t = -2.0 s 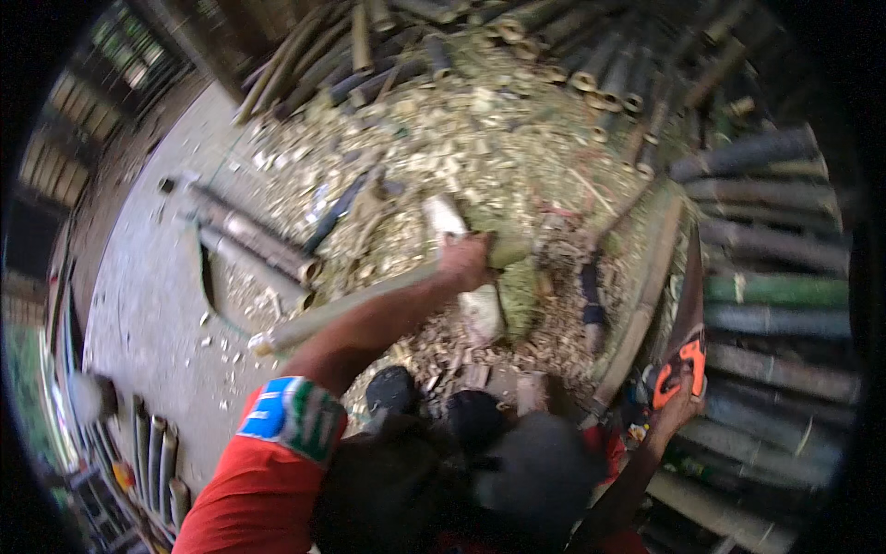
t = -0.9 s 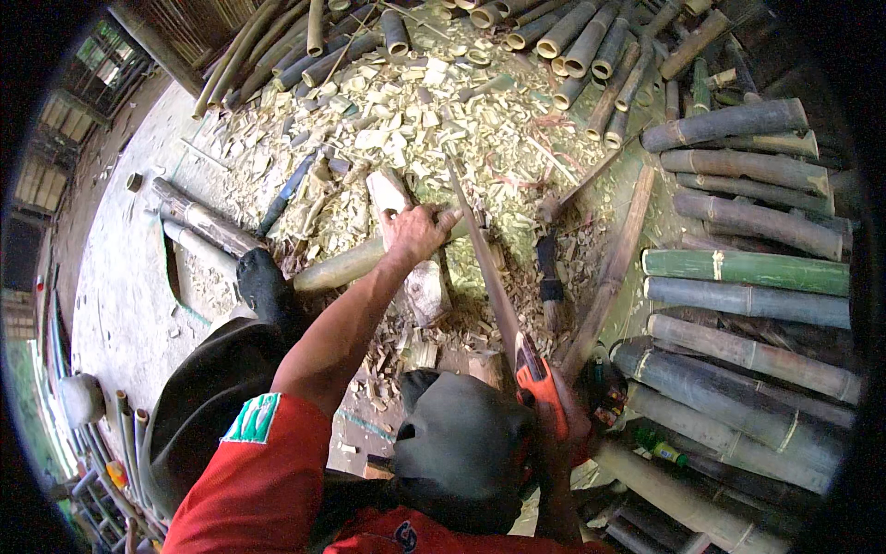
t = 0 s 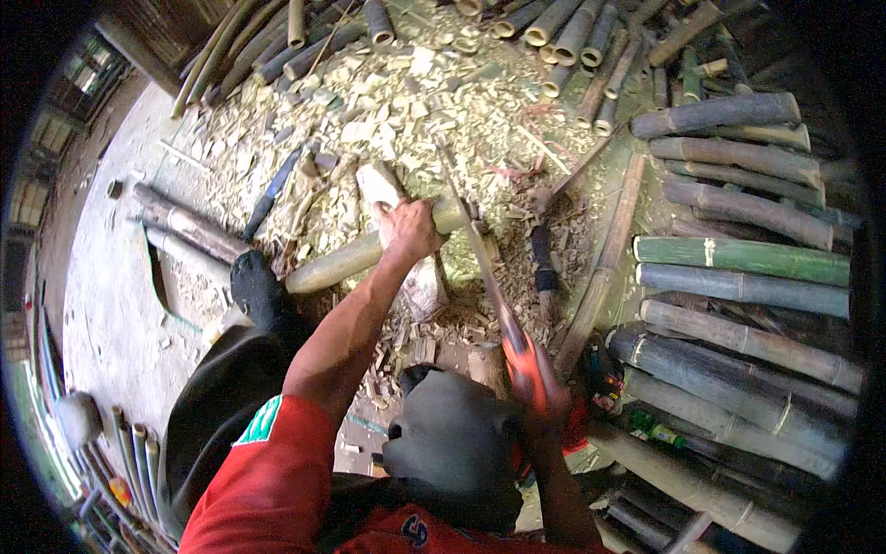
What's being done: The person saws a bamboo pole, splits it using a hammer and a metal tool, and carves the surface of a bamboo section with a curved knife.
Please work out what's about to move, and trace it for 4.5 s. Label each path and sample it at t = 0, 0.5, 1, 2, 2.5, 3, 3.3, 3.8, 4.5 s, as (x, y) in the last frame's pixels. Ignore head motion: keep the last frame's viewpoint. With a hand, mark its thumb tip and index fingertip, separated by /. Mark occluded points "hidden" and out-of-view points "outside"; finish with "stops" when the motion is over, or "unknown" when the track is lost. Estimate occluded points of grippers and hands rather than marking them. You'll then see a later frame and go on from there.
hand saw with orange handle: (496, 298) (474, 225) (480, 261) (566, 282) (552, 402) (521, 314) (519, 289) (548, 344) (531, 293)
yellow-green bamboo pole: (349, 259) (353, 260) (347, 257) (336, 260) (322, 250) (263, 219) (179, 161) (329, 267) (321, 277)
left hand: (436, 242)/(429, 219) (435, 238)/(432, 217) (428, 231)/(426, 210) (440, 233)/(414, 178) (294, 248)/(308, 256) (236, 219)/(238, 206) (191, 166)/(191, 139) (345, 281)/(327, 247) (422, 234)/(409, 195)
right hand: (512, 336)/(512, 315) (491, 270)/(498, 240) (506, 324)/(513, 289) (615, 409)/(618, 362) (568, 450)/(578, 428) (597, 410)/(596, 391) (606, 397)/(603, 385) (600, 422)/(590, 405) (593, 391)/(584, 367)

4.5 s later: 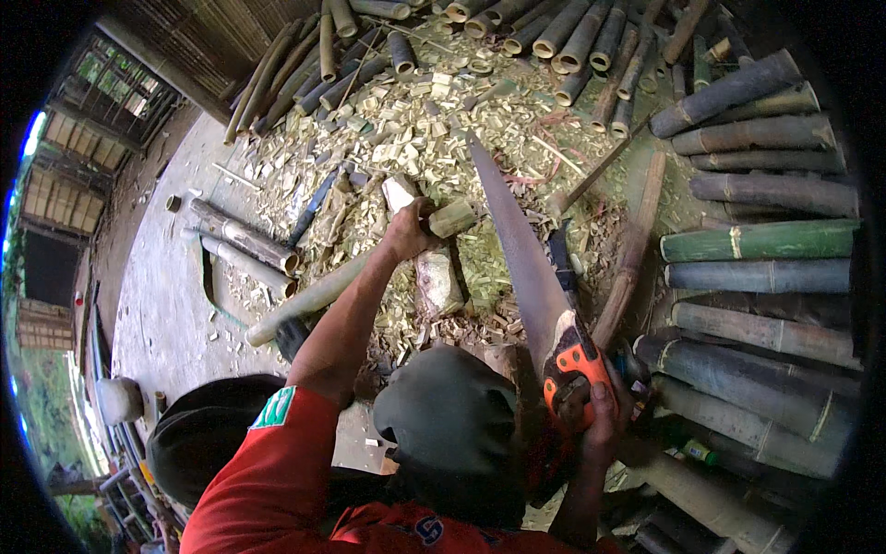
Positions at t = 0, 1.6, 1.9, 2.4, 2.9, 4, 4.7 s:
hand saw with orange handle: (537, 284) (488, 232) (511, 298) (493, 244) (522, 323) (497, 246) (543, 243)
yellow-green bamboo pole: (354, 276) (383, 277) stops
left hand: (446, 238)/(435, 204) (459, 248)/(452, 220) (463, 255)/(454, 225) (470, 252)/(452, 218) (464, 253)/(455, 223) (463, 249)/(455, 217) (468, 250)/(456, 212)
right hand: (599, 385)/(596, 363) (497, 276)/(502, 256) (501, 318)/(505, 298) (502, 302)/(512, 279) (516, 337)/(518, 316) (491, 278)/(495, 265) (557, 310)/(558, 286)

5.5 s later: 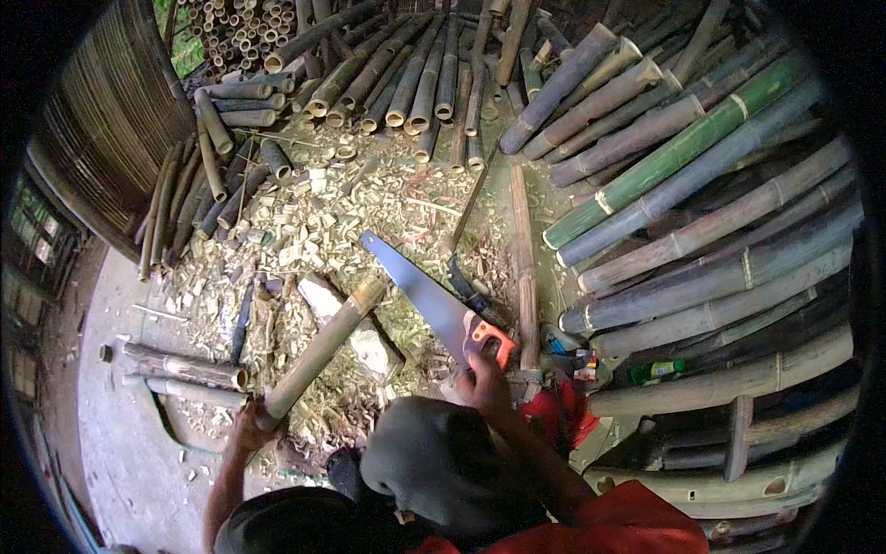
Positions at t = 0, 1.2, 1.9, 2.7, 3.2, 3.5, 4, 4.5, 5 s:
hand saw with orange handle: (436, 305) (454, 298) (449, 293) (451, 304) (453, 305) (445, 304) (453, 312) (423, 331) (383, 291)
yellow-green bamboo pole: (318, 353) (505, 259) stops
weathered brown bamboo pole: (184, 368) (184, 368) (168, 360) (286, 381) (286, 377) (281, 383) (281, 377) (295, 377) (296, 376)
left hand: (280, 429)/(261, 405) (195, 378)/(184, 394) (183, 380)/(183, 365) (286, 409)/(269, 385) (294, 403)/(274, 376) (216, 354)/(205, 332) (361, 269)/(353, 279) (361, 292)/(349, 293) (365, 291)/(354, 296)
right hand: (459, 374)/(466, 350) (524, 280)/(539, 259) (441, 335)/(447, 310) (491, 338)/(510, 330) (497, 350)/(505, 326) (491, 346)/(501, 337) (499, 374)/(505, 364) (457, 381)/(459, 346) (407, 331)/(405, 312)

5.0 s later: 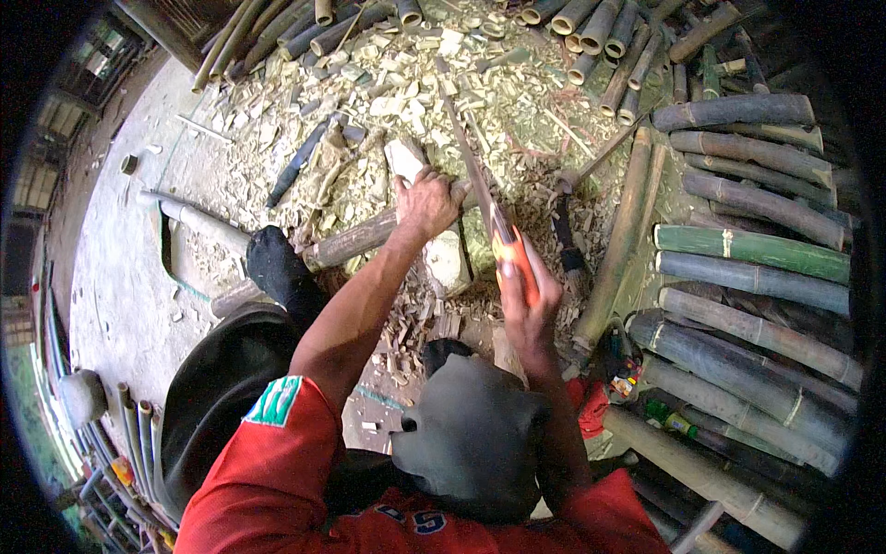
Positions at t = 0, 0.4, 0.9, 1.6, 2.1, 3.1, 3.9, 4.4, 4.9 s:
hand saw with orange handle: (482, 194) (479, 198) (500, 260) (470, 208) (490, 251) (547, 341) (580, 349) (592, 343) (605, 354)
weathered brown bamboo pole: (343, 245) (340, 247) (341, 246) (336, 251) (339, 245) (334, 232) (332, 147) (317, 98) (266, 28)
left hand: (469, 188)/(450, 186) (463, 213)/(443, 178) (452, 221)/(444, 187) (446, 216)/(433, 193) (454, 218)/(438, 194) (338, 244)/(340, 247) (324, 165)/(318, 184) (310, 117)/(299, 86) (282, 28)/(268, 8)
right hand: (512, 265)/(514, 239) (505, 266)/(512, 239) (521, 303)/(518, 281) (497, 272)/(498, 248) (506, 299)/(510, 274) (604, 437)/(601, 411) (625, 416)/(628, 401) (674, 417)/(661, 422) (689, 403)/(682, 399)

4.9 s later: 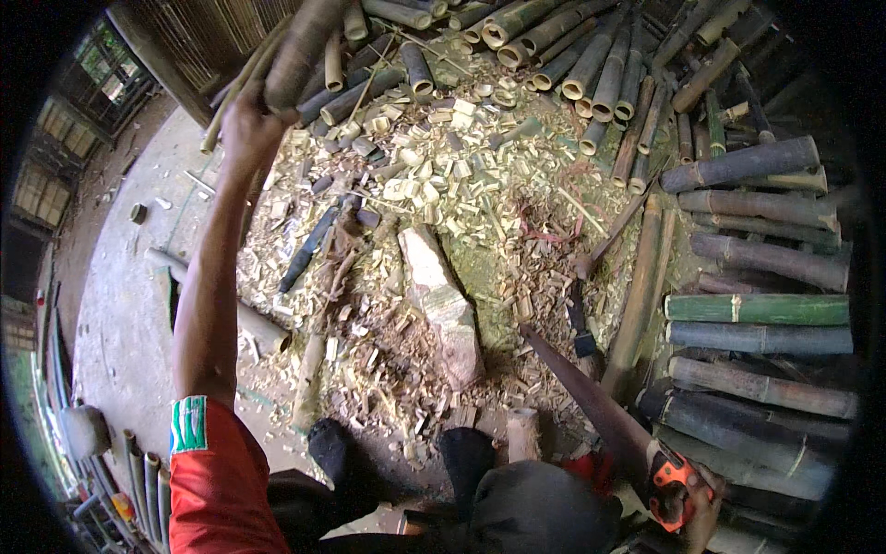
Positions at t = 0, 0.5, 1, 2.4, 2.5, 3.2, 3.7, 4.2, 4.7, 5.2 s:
hand saw with orange handle: (616, 429) (601, 437) (585, 413) (517, 376) (520, 386) (495, 333) (514, 371) (527, 403) (528, 413) (682, 374)
weathered brown bamboo pole: (274, 104) (331, 312) (341, 355) (351, 342) (351, 345) (347, 342) (346, 340) (345, 342) (344, 347) (375, 310)
left hand: (290, 105)/(275, 79) (292, 309)/(305, 310) (481, 335)/(452, 316) (422, 322)/(415, 300) (424, 322)/(419, 300) (421, 320)/(410, 303) (418, 320)/(406, 306) (419, 321)/(405, 306) (419, 327)/(406, 314) (419, 319)/(406, 291)
right hand: (695, 477)/(689, 471) (653, 488)/(657, 472) (649, 480)/(649, 461) (529, 393)/(531, 365) (533, 394)/(534, 368) (526, 406)/(521, 394) (522, 400)/(525, 389) (530, 415)/(530, 403) (518, 401)/(514, 377) (658, 474)/(685, 431)

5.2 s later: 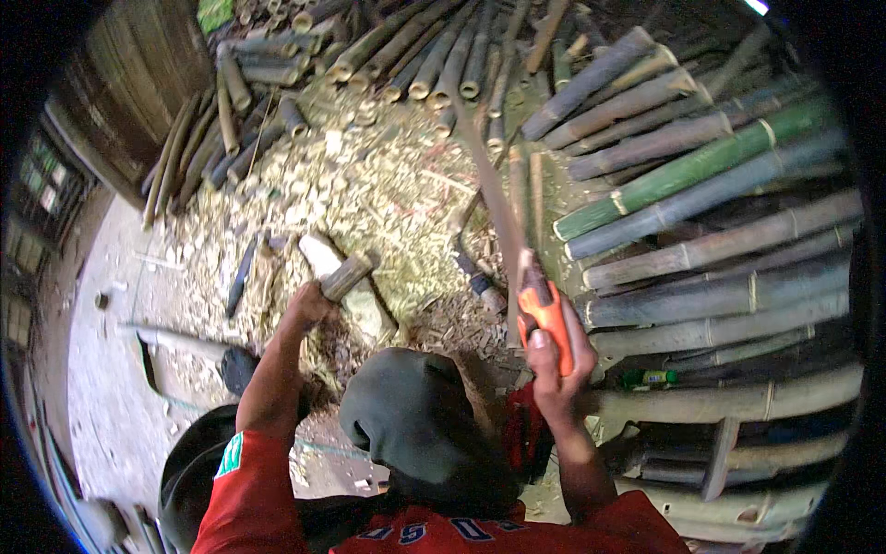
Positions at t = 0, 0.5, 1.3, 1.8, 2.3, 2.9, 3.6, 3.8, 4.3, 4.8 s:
hand saw with orange handle: (509, 235) (555, 260) (560, 266) stops
weathered brown bamboo pole: (305, 312) (272, 326) (280, 343) (237, 258) (305, 271) (335, 300) (338, 311) stops
pale oblong support block: (352, 292) (352, 292) (352, 292) (336, 265) (332, 269) (315, 289) (333, 283) stops
metal chisel: hidden hidden hidden hidden hidden hidden hidden hidden (537, 266) (294, 226)
left hand: (339, 307)/(326, 289) (115, 303)/(103, 290) (284, 369)/(262, 346) (231, 272)/(230, 250) (311, 264)/(294, 259) (350, 310)/(328, 309) (206, 315)/(192, 307) (142, 319)/(145, 318) (459, 312)/(480, 191) (279, 198)/(291, 202)
right hand: (540, 331)/(553, 289) (567, 275)/(555, 278) (388, 327)/(408, 303) (392, 318)/(388, 275) (378, 284)/(361, 243) (382, 287)/(365, 250) (564, 423)/(576, 421) (526, 425)/(543, 413) (535, 274)/(547, 247) (493, 360)/(498, 343)

